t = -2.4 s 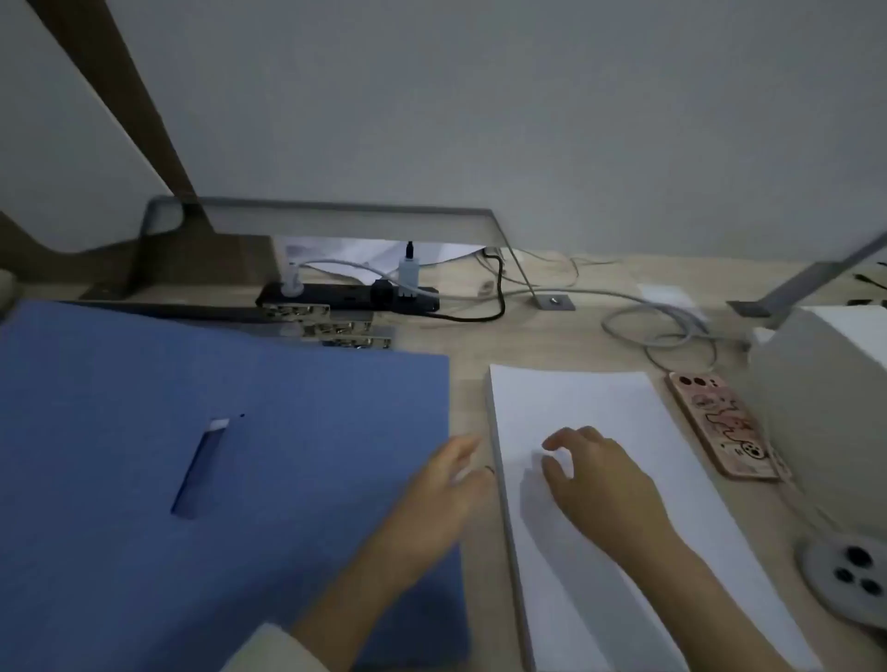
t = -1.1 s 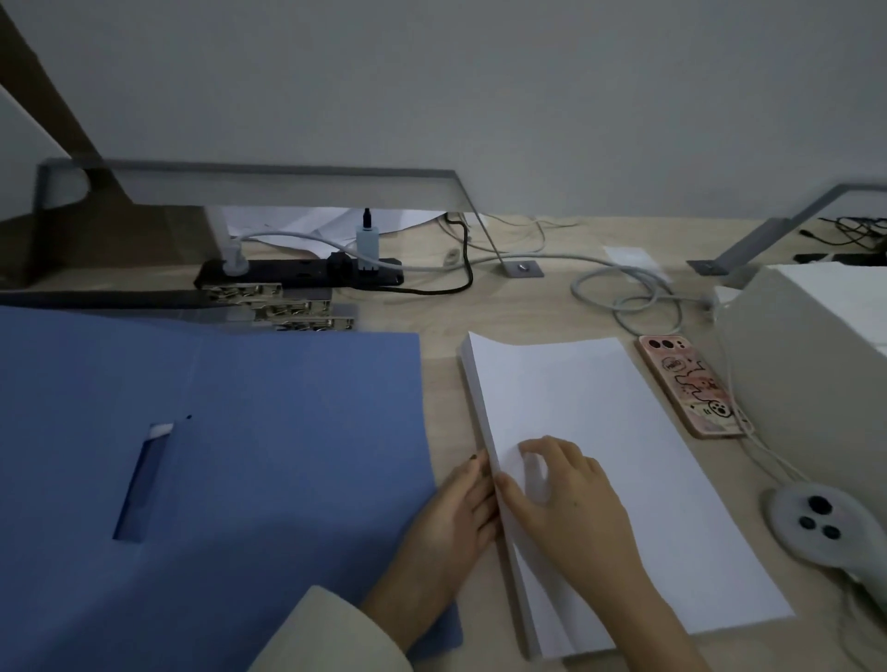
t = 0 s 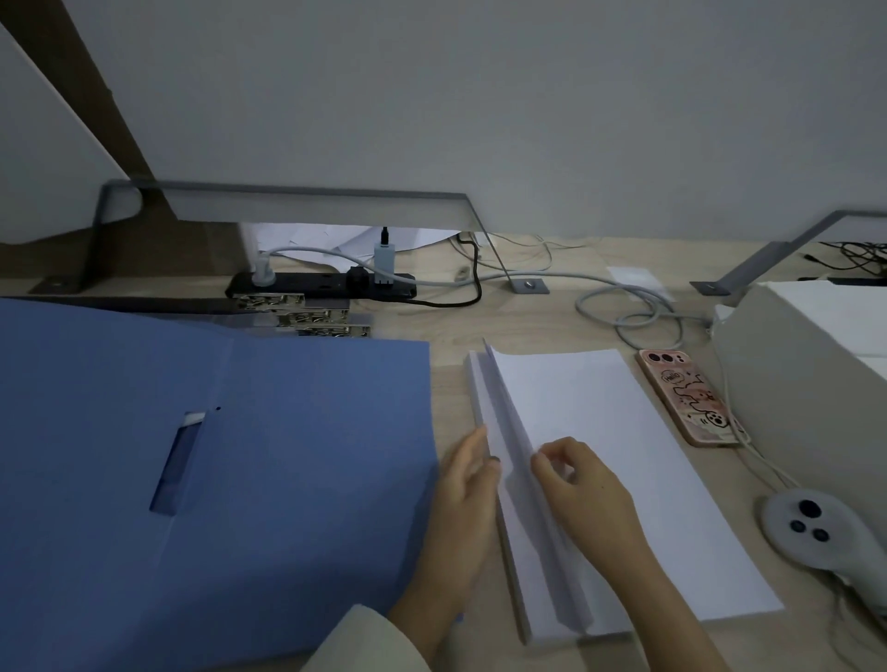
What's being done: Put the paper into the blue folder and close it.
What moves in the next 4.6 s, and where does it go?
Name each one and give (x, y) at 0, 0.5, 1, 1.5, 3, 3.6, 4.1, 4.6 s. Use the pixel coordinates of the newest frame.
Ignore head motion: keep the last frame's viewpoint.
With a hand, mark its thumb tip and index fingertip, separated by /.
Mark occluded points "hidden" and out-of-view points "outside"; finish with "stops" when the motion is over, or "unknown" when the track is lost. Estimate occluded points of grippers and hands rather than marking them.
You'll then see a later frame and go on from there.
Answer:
blue folder: (208, 471) (208, 471) (208, 471) (208, 471) (130, 457) (339, 459) (304, 417) (141, 430)
white paper sheets: (610, 478) (586, 477) (378, 487) (316, 465) (321, 479) (307, 529) (290, 594) (290, 594)
left hand: (491, 451)/(492, 417) (500, 467)/(504, 436) (234, 521)/(256, 491) outside (153, 626)/outside (172, 665)/(210, 586) (154, 640)/(182, 575) (110, 614)/outside
right hand: (532, 451)/(535, 454) (615, 454)/(615, 421) (480, 500)/(457, 485) (384, 482)/(383, 457) (381, 499)/(375, 485) unknown

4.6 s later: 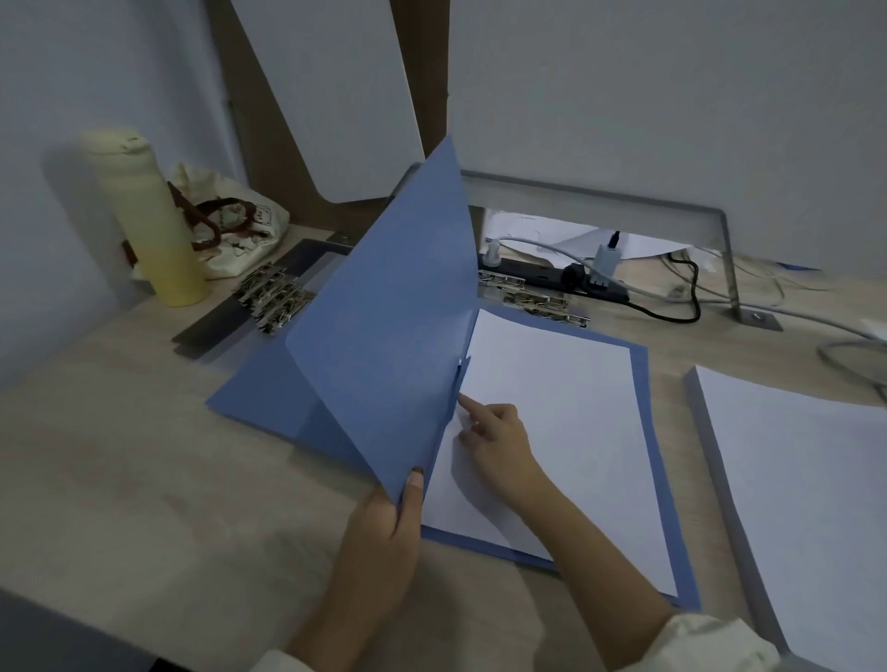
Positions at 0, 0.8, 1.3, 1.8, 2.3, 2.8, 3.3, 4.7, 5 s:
blue folder: (423, 353) (573, 400) (564, 437) (575, 441) (580, 452) (569, 430) (581, 434) (533, 440) (484, 399)
left hand: (415, 475)/(404, 528) (441, 524)/(467, 451) (448, 461)/(438, 424) (485, 471)/(491, 446) (465, 410)/(493, 418) (438, 380)/(451, 411) (435, 368)/(385, 353) (421, 383)/(435, 384) (346, 383)/(389, 379)
right hand: (464, 424)/(457, 390) (665, 417)/(634, 424) (673, 466)/(654, 445) (682, 458)/(673, 438) (688, 475)/(677, 424) (658, 455)/(661, 411) (677, 457)/(668, 404) (632, 495)/(623, 457) (579, 466)/(577, 422)

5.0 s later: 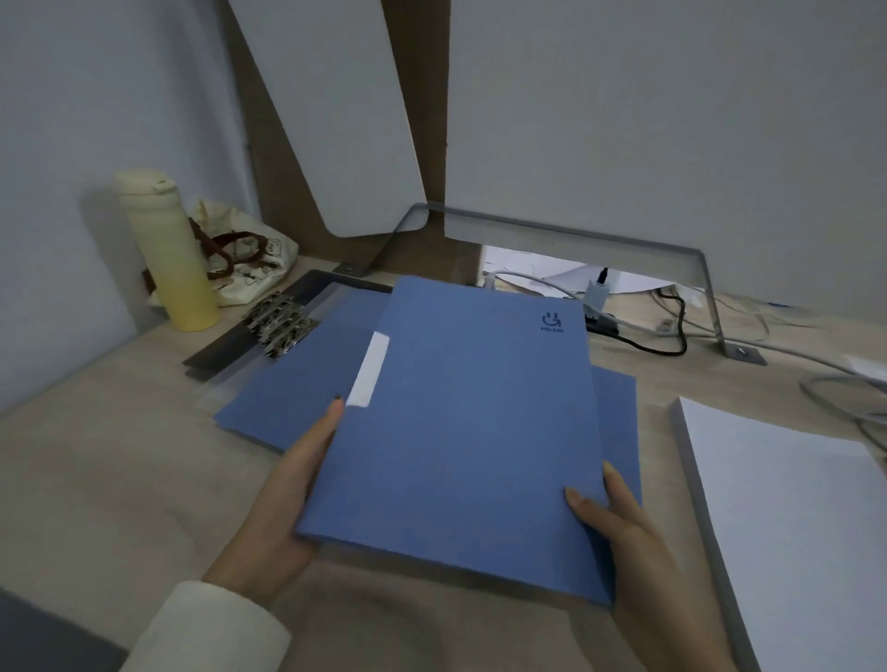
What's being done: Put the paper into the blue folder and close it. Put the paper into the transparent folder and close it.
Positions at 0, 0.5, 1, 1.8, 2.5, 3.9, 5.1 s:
blue folder: (471, 423) (161, 409) (61, 393) (246, 416) (156, 423) (198, 439) (198, 439)
blue folder: (298, 381) (451, 427) (444, 410) (444, 411) (433, 420) (428, 436) (428, 436)
white paper sheets: (797, 540) (797, 540) (797, 540) (797, 540) (797, 540) (797, 540) (853, 549)
left hand: (346, 404)/(386, 402) (105, 505)/(108, 467) outside (169, 470)/(181, 445) (123, 467)/(59, 442) (546, 496)/(547, 438) (708, 565)/(711, 519)
right hand: (560, 488)/(559, 447) (364, 426)/(369, 413) (379, 455)/(393, 401) (380, 474)/(403, 396) (320, 522)/(364, 508) (710, 528)/(708, 497) (723, 543)/(743, 528)

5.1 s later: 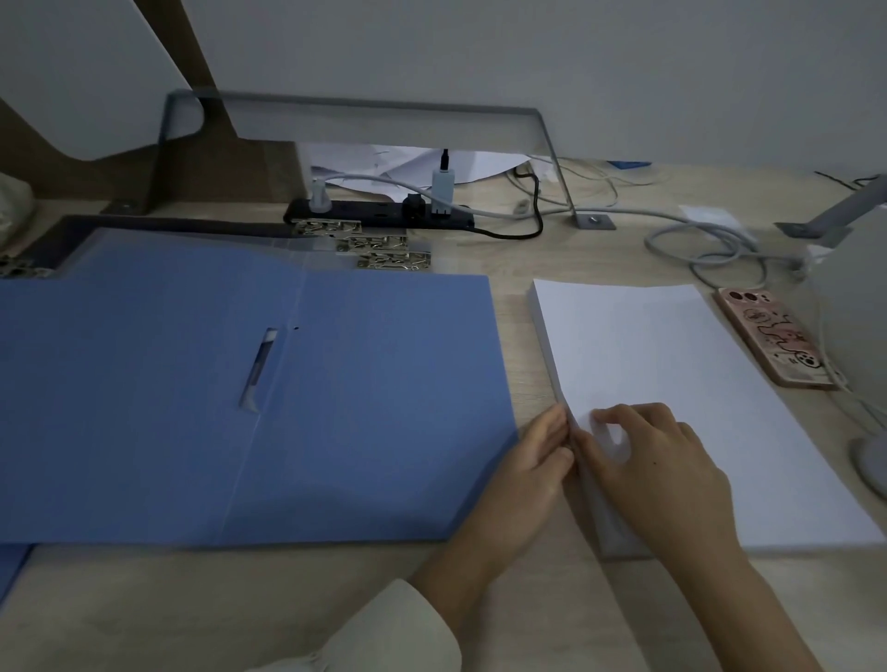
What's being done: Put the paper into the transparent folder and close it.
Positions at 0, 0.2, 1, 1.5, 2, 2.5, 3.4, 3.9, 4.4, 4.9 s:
blue folder: (270, 402) (270, 402) (270, 402) (270, 402) (270, 402) (212, 389) (219, 361) (230, 347) (379, 327) (416, 398)
white paper sheets: (679, 402) (678, 402) (696, 410) (497, 377) (387, 382) (389, 393) (373, 407) (373, 407) (373, 407) hidden
left hand: (563, 449)/(566, 400) (564, 445)/(565, 397) (592, 417)/(592, 402) (387, 399)/(407, 386) (169, 506)/(178, 552) (115, 522)/(118, 498) (246, 495)/(223, 505) (234, 489)/(223, 471) (242, 520)/(259, 438) (285, 475)/(255, 419)
right hand: (575, 423)/(595, 401) (578, 423)/(595, 402) (665, 430)/(658, 408) (598, 445)/(574, 432) (463, 414)/(459, 395) (461, 427)/(456, 409) (366, 388)/(356, 365) (267, 400)/(266, 383) (438, 364)/(408, 360) (512, 376)/(495, 388)

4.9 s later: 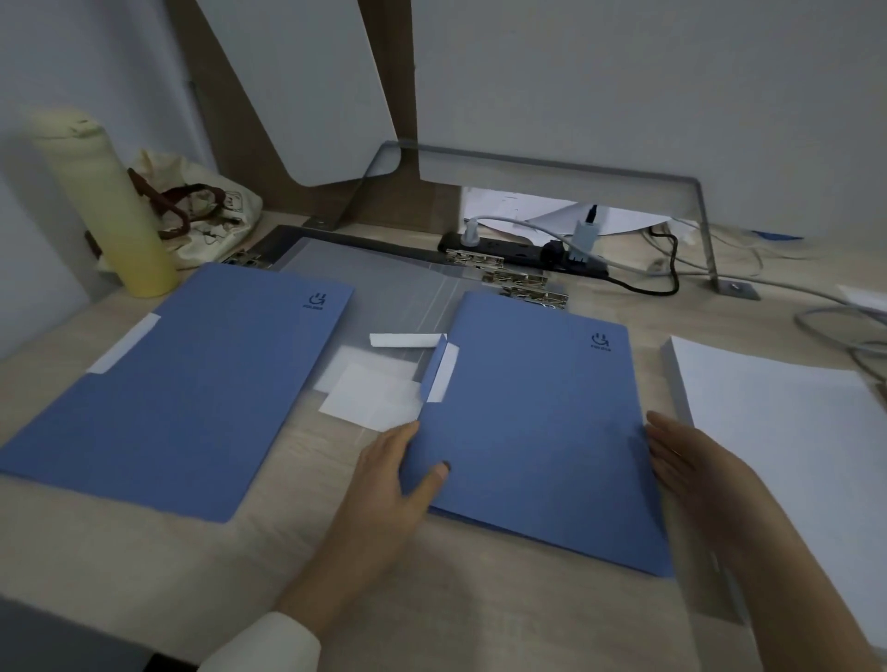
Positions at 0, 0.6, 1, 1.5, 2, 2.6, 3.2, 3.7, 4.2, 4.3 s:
blue folder: (541, 423) (548, 395) (553, 384) (507, 422) (509, 401) (445, 407) (276, 371) (236, 385) (210, 395) (222, 395)
left hand: (449, 457)/(428, 407) (444, 424)/(453, 395) (414, 390)/(450, 386) (393, 359)/(418, 358) (365, 336)/(305, 305) (306, 349)/(323, 361) (66, 390)/(81, 367) (44, 410)/(62, 378) outside outside
right hand: (658, 419)/(642, 426) (641, 416)/(625, 407) (650, 410)/(638, 375) (599, 424)/(583, 391) (590, 405)/(592, 362) (507, 398)/(501, 357) (312, 352)/(319, 330) (278, 395)/(283, 374) (265, 404)/(300, 374) (265, 403)/(303, 375)

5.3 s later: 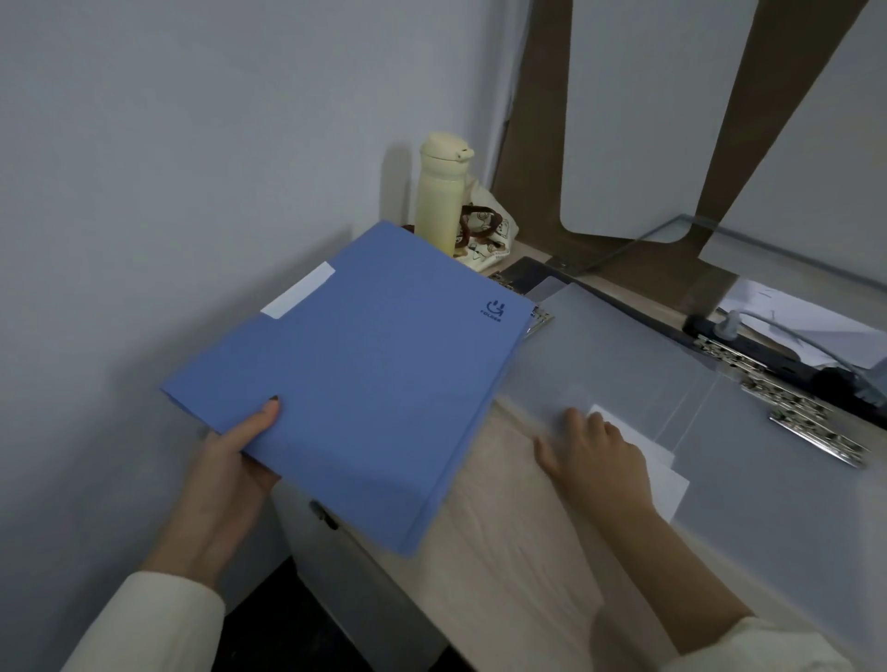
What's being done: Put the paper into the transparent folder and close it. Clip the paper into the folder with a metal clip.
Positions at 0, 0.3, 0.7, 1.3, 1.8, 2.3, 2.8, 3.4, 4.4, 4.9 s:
blue folder: (374, 395) (368, 394) (364, 425) (446, 394) (496, 401) (511, 396) stops
blue folder: (367, 374) (369, 372) (359, 409) (441, 383) (496, 391) (512, 386) stops
transparent folder with metal clips: (679, 423) (685, 423) (684, 424) (695, 405) (682, 446) (675, 451) (687, 465) stops
left hand: (279, 398)/(283, 369) (270, 401)/(275, 372) (266, 435)/(266, 405) (344, 404)/(348, 376) (454, 399)/(465, 378) (457, 404)/(465, 382) (478, 464)/(490, 472) outside outside outside
right hand: (537, 429)/(566, 416) (555, 471)/(574, 457) (580, 433)/(560, 387) (655, 437)/(669, 381) (625, 558)/(594, 456) (601, 593)/(574, 508) (620, 515)/(605, 499) outside outside outside

